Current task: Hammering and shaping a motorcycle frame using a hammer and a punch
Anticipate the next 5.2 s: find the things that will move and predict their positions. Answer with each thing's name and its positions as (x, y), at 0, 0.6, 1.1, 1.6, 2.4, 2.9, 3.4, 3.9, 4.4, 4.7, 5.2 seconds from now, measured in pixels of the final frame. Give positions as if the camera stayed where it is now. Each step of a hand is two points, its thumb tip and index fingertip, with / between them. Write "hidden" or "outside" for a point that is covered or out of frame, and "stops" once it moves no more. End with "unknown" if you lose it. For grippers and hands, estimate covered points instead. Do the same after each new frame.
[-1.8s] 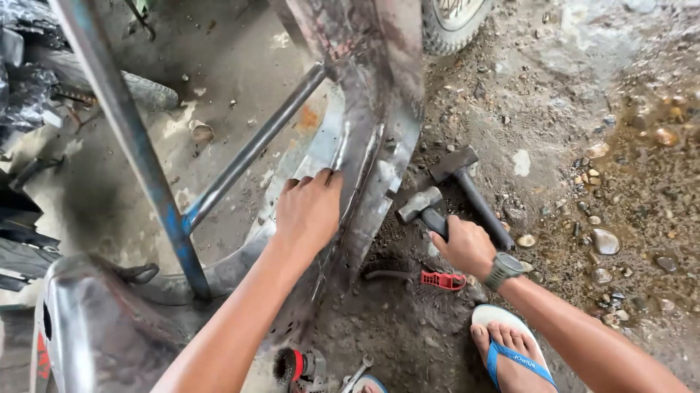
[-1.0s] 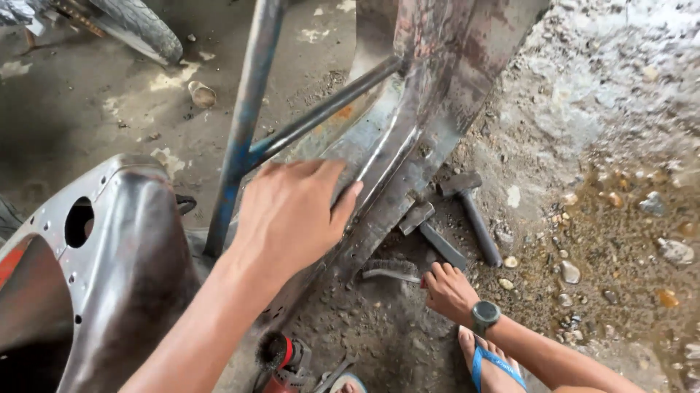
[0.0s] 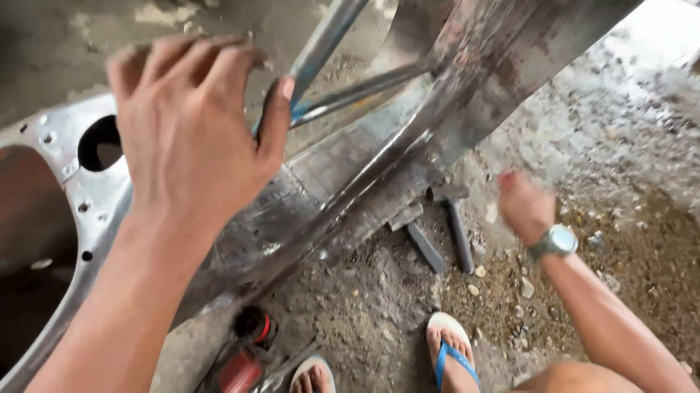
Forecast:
wire brush with red handle: (503, 175) (475, 187) (419, 232) (430, 215) (393, 262) (389, 253) (394, 242) (404, 241) (459, 182) (440, 98) (431, 110)
left hand: (288, 73)/(258, 61) (279, 77)/(209, 68) unknown
right hand: (506, 171)/(506, 196) (475, 183)/(480, 198) (433, 247)/(443, 259) (429, 228)/(436, 232) (404, 276)/(412, 284) (403, 266)/(408, 269) (409, 251)/(415, 260) (410, 259)/(413, 260) (453, 205)/(456, 213) (437, 116)/(440, 133) (418, 131)/(422, 155)

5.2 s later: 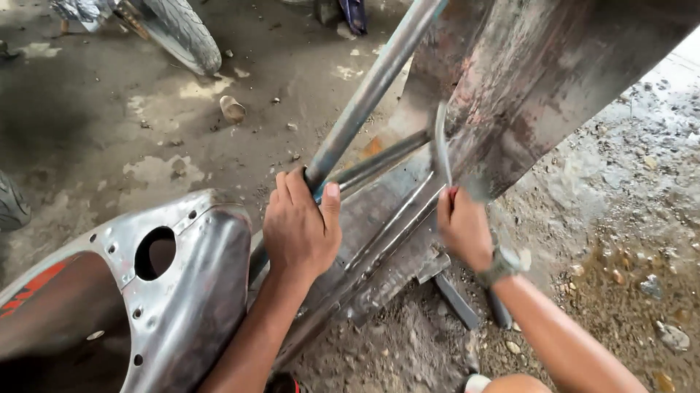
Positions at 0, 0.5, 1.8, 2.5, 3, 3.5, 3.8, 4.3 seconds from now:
wire brush with red handle: (446, 172) (435, 175) (476, 177) (489, 161) (445, 182) (471, 179) (458, 194) (442, 198)
left hand: (331, 186)/(306, 175) (328, 192)/(304, 175) (327, 201)/(302, 174) (331, 203)/(302, 172) (331, 204)/(299, 172) (329, 207)/(302, 172) (328, 207)/(302, 172) (325, 212)/(301, 172)
right hand: (435, 194)/(442, 215) (429, 196)/(437, 218) (478, 188)/(496, 183) (497, 183)/(525, 180) (451, 209)/(472, 203) (467, 214)/(483, 213) (449, 214)/(460, 212) (449, 211)/(455, 211)

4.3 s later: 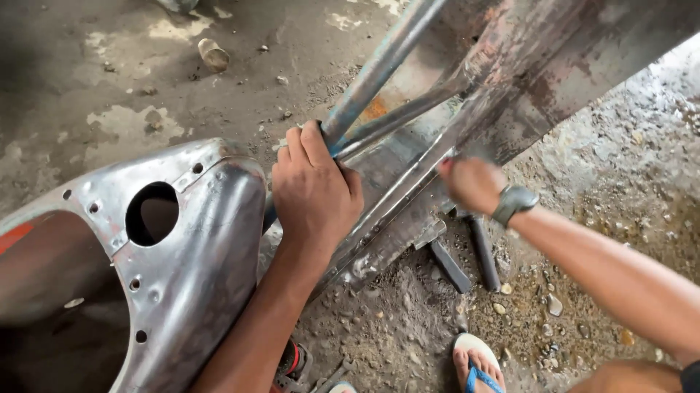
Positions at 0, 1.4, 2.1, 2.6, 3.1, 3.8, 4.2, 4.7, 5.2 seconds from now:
wire brush with red handle: (445, 164) (571, 204) (487, 142) (460, 139) (457, 148) (448, 156) (449, 150) (437, 151) (442, 168)
left hand: (336, 174)/(312, 125) (436, 170)/(422, 128) (397, 165)/(385, 187) (367, 117)/(345, 106) (362, 108)/(344, 134) stops
right hand: (451, 178)/(458, 178) (580, 228)/(596, 243) (500, 158)/(509, 163) (414, 202)/(426, 198) (429, 171)/(442, 182) (431, 159)/(449, 167) (445, 161)/(460, 178) (425, 164)/(445, 177) (435, 177)/(454, 186)

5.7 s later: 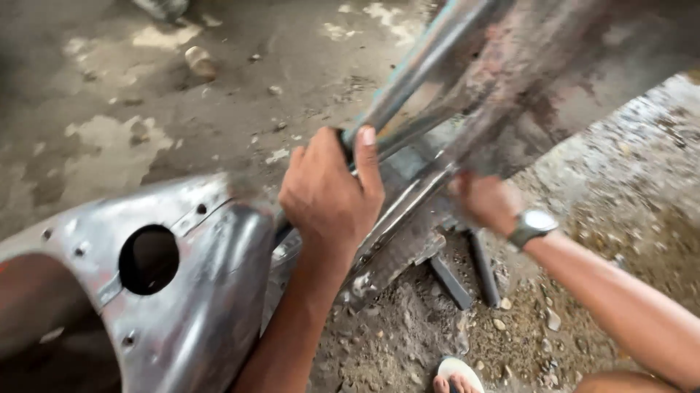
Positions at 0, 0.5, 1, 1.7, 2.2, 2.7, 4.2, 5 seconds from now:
wire brush with red handle: (456, 177) (446, 185) (451, 162) (481, 138) (472, 145) (421, 237) (542, 218) (503, 278)
left hand: (369, 135)/(350, 161) (366, 132)/(347, 155) (363, 132)/(346, 155) (365, 135)/(348, 161) (362, 134)/(344, 161) (362, 133)/(346, 155) (360, 134)/(342, 166) (356, 131)/(333, 164)
right hand: (467, 175)/(486, 182) (458, 202)/(460, 194) (454, 186)/(473, 185) (490, 158)/(507, 151) (484, 162)/(498, 151) (437, 253)/(449, 250) (541, 218)/(552, 235) (516, 291)/(524, 295)

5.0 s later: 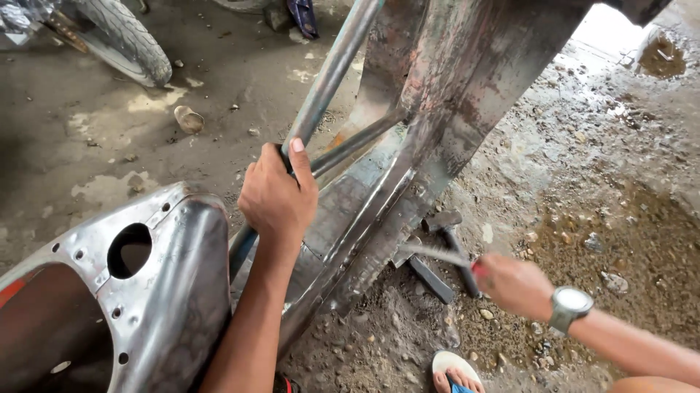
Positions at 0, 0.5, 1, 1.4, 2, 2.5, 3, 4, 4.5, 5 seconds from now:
short steel hammer with flat dark handle: (423, 271) (423, 271) (418, 259) (430, 258) (460, 176) (466, 161) (426, 200) (451, 181) (427, 187) (491, 156)
wire brush with red handle: (459, 261) (391, 342) stops
right hand: (480, 275)/(489, 279) (403, 335)/(420, 327) (421, 286)/(436, 274) (437, 286)/(450, 276) (459, 203)/(478, 196) (449, 191)/(473, 199) (428, 223)/(453, 215) (447, 201)/(477, 207) (431, 217)/(459, 207) (477, 169)/(500, 190)

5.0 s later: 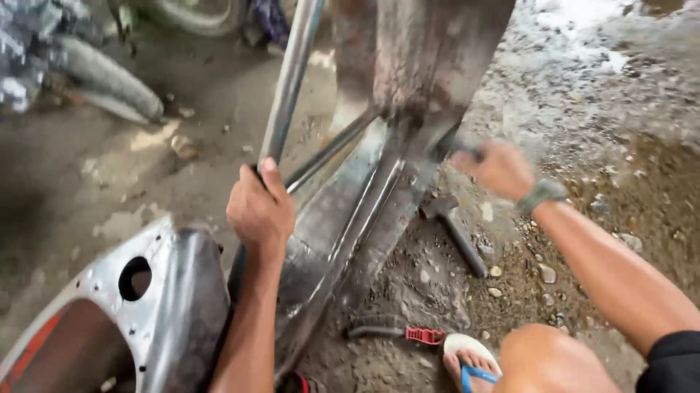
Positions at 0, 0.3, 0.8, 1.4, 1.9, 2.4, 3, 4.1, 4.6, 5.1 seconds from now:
short steel hammer with flat dark handle: (455, 147) (413, 187) (449, 144) (434, 178) (454, 160) (435, 277) (426, 295) (423, 292) (429, 289) (427, 289)
left hand: (265, 164)/(267, 188) (268, 168)/(267, 189) (268, 164)/(268, 188) (269, 163)/(270, 183) (274, 166)/(272, 188) (270, 166)/(271, 185) (272, 168)/(272, 186) (283, 153)/(272, 180) (286, 153)/(274, 182) (275, 155)/(261, 178)
right hand: (447, 160)/(475, 177) (408, 212)/(441, 203) (446, 170)/(471, 176) (420, 205)/(451, 195) (456, 174)/(474, 188) (440, 297)/(461, 298) (440, 321)/(454, 316) (439, 313)/(442, 307) (449, 305)/(446, 300) (446, 302)/(444, 303)

